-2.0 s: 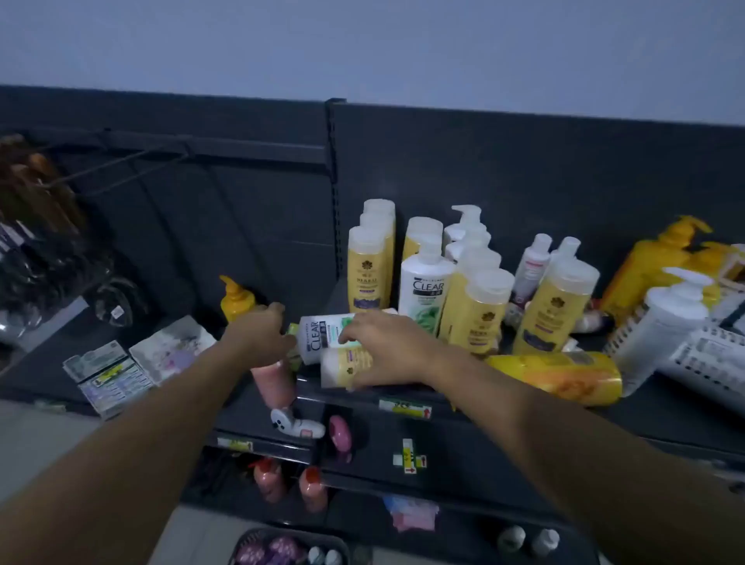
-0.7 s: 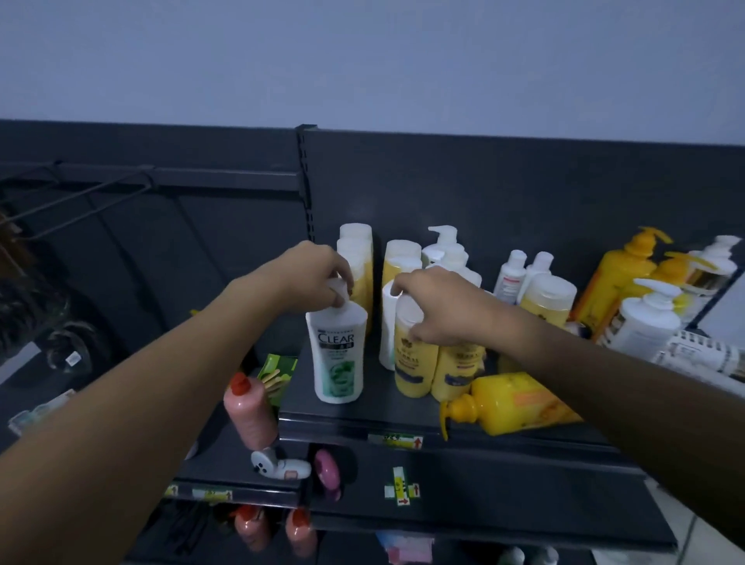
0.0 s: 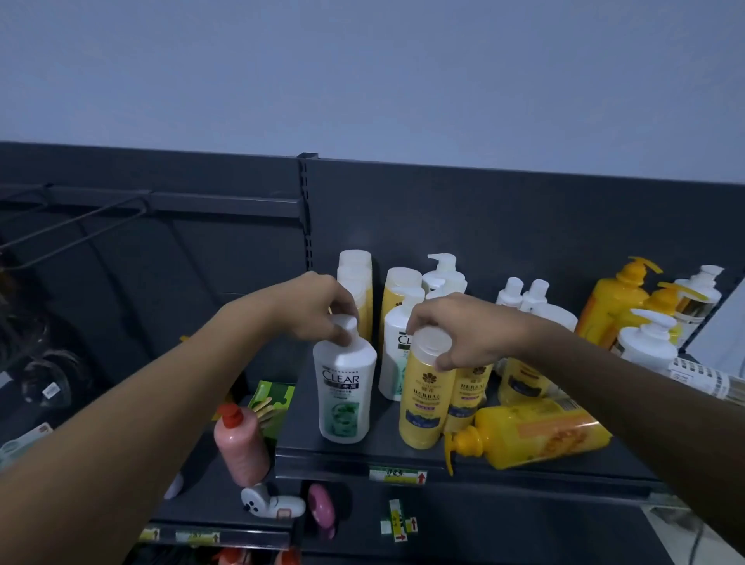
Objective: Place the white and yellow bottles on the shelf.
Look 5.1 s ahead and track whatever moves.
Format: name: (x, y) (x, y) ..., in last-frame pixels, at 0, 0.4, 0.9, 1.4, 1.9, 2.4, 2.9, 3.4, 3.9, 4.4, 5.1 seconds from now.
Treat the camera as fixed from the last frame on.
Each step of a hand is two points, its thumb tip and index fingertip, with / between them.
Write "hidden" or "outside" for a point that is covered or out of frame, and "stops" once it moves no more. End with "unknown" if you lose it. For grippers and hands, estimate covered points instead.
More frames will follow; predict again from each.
white CLEAR pump bottle: (345, 388) (346, 389) (303, 375) (406, 371) (405, 391) stops
yellow bottle with white cap: (426, 394) (423, 392) (357, 374) stops
white CLEAR pump bottle: (397, 352) (397, 352) (397, 352) (397, 352) (397, 352) (428, 324) (414, 255) (429, 185) (486, 253) (454, 327) (448, 320)
yellow bottle with white cap: (446, 338) (446, 338) (446, 338) (446, 338) (444, 340) (441, 343) (439, 343) (410, 317) stops
yellow bottle with white cap: (468, 394) (468, 394) (468, 394) (468, 394) (468, 394) (468, 394) (468, 394) (468, 394) (468, 376) (468, 377) (458, 377)
left hand: (349, 336)/(355, 322) (357, 348)/(351, 332) (318, 317)/(320, 305) (418, 319)/(405, 317) (420, 350)/(408, 336) (419, 306)/(419, 288) (404, 189)/(420, 180) (447, 57)/(460, 57) (494, 180)/(506, 172) (478, 292)/(477, 281) (420, 344)/(407, 332)
right hand: (432, 361)/(408, 325) (425, 368)/(409, 324) (353, 345)/(341, 312) (474, 297)/(479, 281) (463, 301)/(463, 286) (450, 322)/(461, 308) (439, 316)/(453, 304) (409, 312)/(420, 287) (481, 345)/(482, 334) (479, 355)/(485, 331) (461, 354)/(464, 332)

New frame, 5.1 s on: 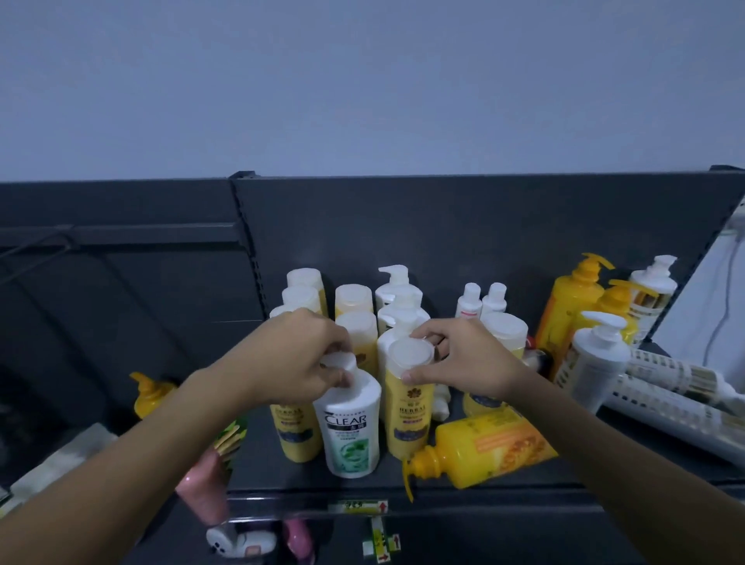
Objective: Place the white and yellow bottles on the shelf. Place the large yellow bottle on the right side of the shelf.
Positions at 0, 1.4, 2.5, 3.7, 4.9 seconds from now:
white CLEAR pump bottle: (349, 423) (408, 413) stops
yellow bottle with white cap: (409, 400) (355, 403) stops
yellow bottle with white cap: (497, 355) (500, 372) (340, 231) (359, 282) (359, 282)
large yellow pump bottle: (491, 446) (491, 446) (491, 446) (495, 449) (714, 406)
small white LUX bottle: hidden (447, 378) (447, 378) (447, 378) (487, 391)
left hand: (355, 375)/(344, 361) (423, 360)/(420, 344) (276, 323)/(280, 307) (479, 336)/(470, 325) (486, 364)/(477, 361)
right hand: (402, 379)/(409, 353) (493, 342)/(497, 309) (338, 195)/(340, 172) (480, 446)/(472, 412) (684, 407)/(697, 356)

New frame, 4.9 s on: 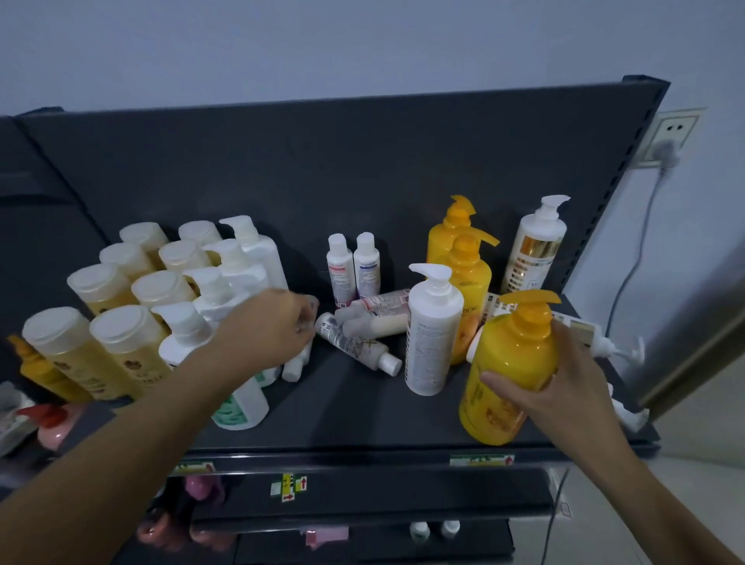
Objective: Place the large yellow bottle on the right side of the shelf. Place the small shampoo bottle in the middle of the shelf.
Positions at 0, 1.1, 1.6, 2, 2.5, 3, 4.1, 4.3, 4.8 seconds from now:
large yellow pump bottle: (509, 375) (447, 365) stops
small white LUX bottle: (299, 355) hidden (281, 373) stops
small white LUX bottle: (355, 345) (325, 347) (306, 371) (304, 369) (306, 369) (293, 334) (286, 328) stops
small white and blue Dove bottle: (382, 325) (382, 325) (382, 325) (382, 325) (364, 346) (362, 345) (334, 364) stops
small white and pink Dove bottle: (378, 305) (378, 305) (378, 305) (378, 305) (378, 305) (378, 305) (391, 299) (391, 296) (378, 311)
left hand: (307, 326)/(304, 323) (275, 322)/(279, 310) (266, 335)/(269, 320) (280, 332)/(282, 310) (310, 331)/(322, 316) (285, 301)/(298, 297) (318, 241)/(313, 233) (333, 244)/(324, 242) (337, 250)/(331, 244)
right hand: (482, 375)/(533, 315) (331, 354)/(341, 330) (286, 335)/(326, 338) (348, 297)/(355, 298) (363, 353)/(353, 341) (346, 327)/(356, 311) (336, 325)/(345, 328) (348, 324)/(350, 327) (382, 291)/(370, 287)

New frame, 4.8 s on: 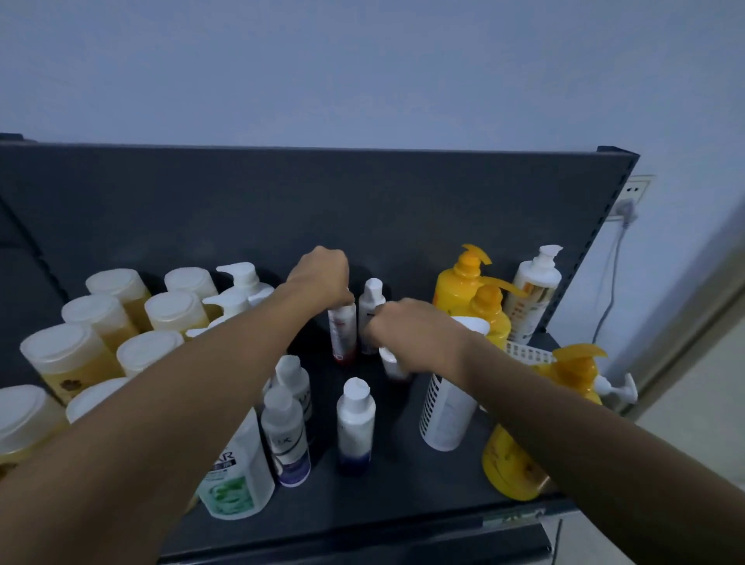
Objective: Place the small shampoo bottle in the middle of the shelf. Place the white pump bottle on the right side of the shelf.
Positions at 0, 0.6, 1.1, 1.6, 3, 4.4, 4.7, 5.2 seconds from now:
large yellow pump bottle: (536, 437) (536, 437) (536, 437) (536, 437) (579, 427) (567, 405) stops
small white and pink Dove bottle: (395, 363) (405, 412) (412, 425) (415, 437) stops
small white and pink Dove bottle: (342, 330) (364, 359) (398, 381) (415, 396) stops
small white and blue Dove bottle: (371, 310) (371, 310) (371, 310) (373, 326) hidden hidden (416, 354) (416, 354)
white and gold pump bottle: (451, 402) (451, 402) (451, 402) (451, 402) (507, 414) (637, 425) (624, 411) (613, 414)
white and gold pump bottle: (592, 438) (592, 438) (592, 438) (592, 438) (592, 438) (631, 378) (620, 339) (592, 330)
left hand: (348, 299)/(341, 292) (365, 338)/(380, 329) (395, 357)/(422, 354) (386, 300)/(380, 286) (501, 361)/(485, 355) (657, 368)/(630, 362) (642, 363)/(607, 362) (633, 359)/(606, 353)
right hand: (404, 343)/(388, 338) (411, 388)/(395, 369) (418, 399)/(396, 379) (483, 372)/(471, 356) (556, 356)/(565, 343) (659, 369)/(660, 356) (589, 328)/(597, 316) (575, 333)/(561, 320)

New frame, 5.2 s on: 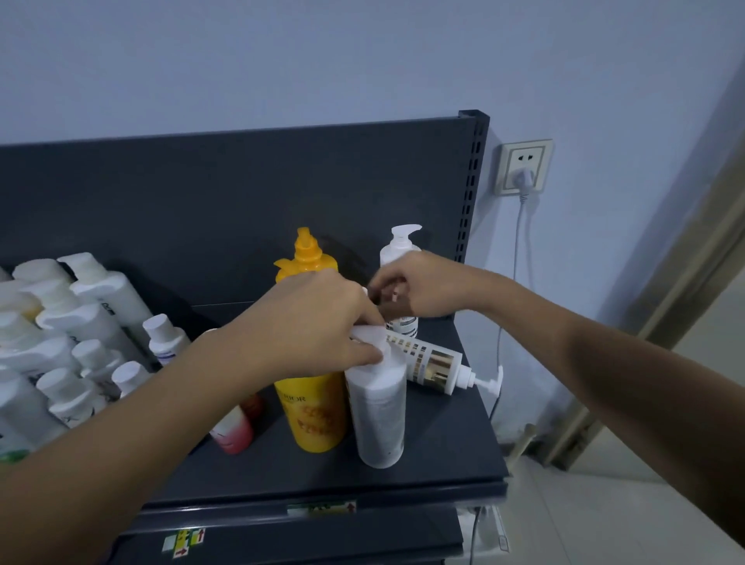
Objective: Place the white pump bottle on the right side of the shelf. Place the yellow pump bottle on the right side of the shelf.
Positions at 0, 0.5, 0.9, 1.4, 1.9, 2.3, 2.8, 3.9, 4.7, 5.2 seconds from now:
large yellow pump bottle: (312, 402) (312, 402) (312, 402) (312, 402) (312, 402) (312, 402) (312, 402) (312, 402) (302, 388) (317, 391)
white and gold pump bottle: (378, 404) (377, 402) (377, 402) (377, 402) (377, 402) (377, 405) (407, 405) (418, 405) (406, 407) (406, 407)
white and gold pump bottle: (375, 315) (353, 325) (359, 323) (405, 336) (404, 336) (411, 386) (390, 327) (401, 320) (359, 363) (359, 363)
white and gold pump bottle: (426, 363) (426, 361) (408, 310) (419, 289) (415, 279) stops
large yellow pump bottle: (302, 305) (302, 305) (302, 305) (302, 305) (302, 305) (302, 305) (302, 305) (302, 305) (287, 309) (282, 335)
left hand: (380, 345)/(369, 339) (377, 285)/(371, 266) (371, 304)/(369, 285) (410, 296)/(409, 282) (373, 244)/(374, 228) (396, 276)/(409, 275) (410, 294)/(415, 285) (422, 286)/(420, 288) (292, 260)/(285, 254) (296, 279)/(293, 268)
right hand: (368, 318)/(373, 305) (478, 388)/(475, 360) (422, 287)/(413, 263) (398, 259)/(391, 227) (398, 259)/(407, 258) (356, 362)/(361, 330) (443, 331)/(398, 356) (412, 341)/(411, 332) (281, 333)/(299, 287) (282, 317)/(305, 314)

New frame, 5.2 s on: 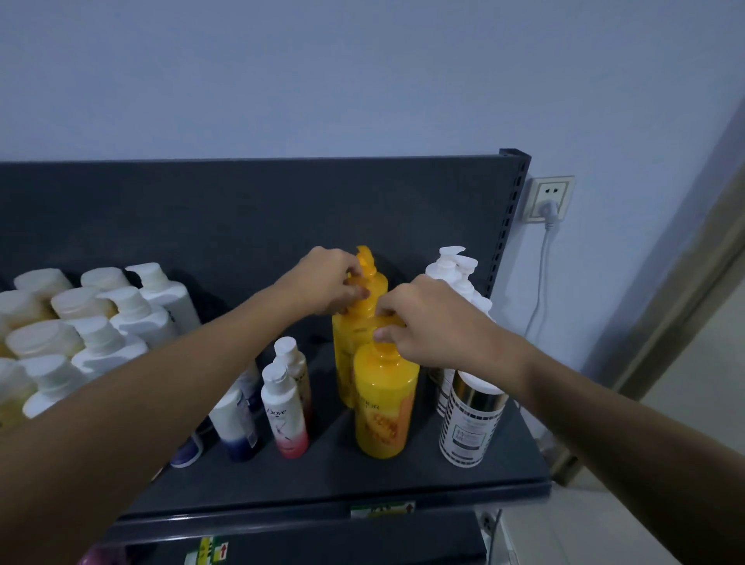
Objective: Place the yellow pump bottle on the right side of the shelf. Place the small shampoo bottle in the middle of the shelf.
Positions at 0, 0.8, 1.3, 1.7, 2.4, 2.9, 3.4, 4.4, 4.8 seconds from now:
large yellow pump bottle: (384, 396) (375, 406) (379, 414) stops
small white and pink Dove bottle: (293, 370) (293, 370) (293, 370) (293, 370) (293, 370) (281, 354) (247, 379) (247, 379) (253, 381)
small white and blue Dove bottle: (248, 382) (248, 382) (248, 382) (248, 382) (248, 382) (214, 364) hidden hidden (202, 375)
large yellow pump bottle: (355, 344) (356, 331) (355, 323) (362, 317) (286, 326) stops
large yellow pump bottle: (368, 289) (368, 289) (368, 289) (356, 287) (353, 285) (336, 288) stops
left hand: (366, 292)/(359, 283) (377, 291)/(368, 279) (347, 267)/(353, 241) (369, 271)/(376, 257) (318, 287)/(324, 266) (239, 348)/(243, 338) (231, 382)/(225, 372) (245, 375)/(210, 390) (231, 328)/(217, 328)
right hand: (371, 326)/(387, 324) (359, 330)/(360, 321) (363, 306)/(371, 297) (358, 293)/(364, 268) (332, 281)/(340, 252) (249, 356)/(262, 333) (265, 384)/(270, 368) (279, 392)/(281, 370) (266, 349)/(271, 331)

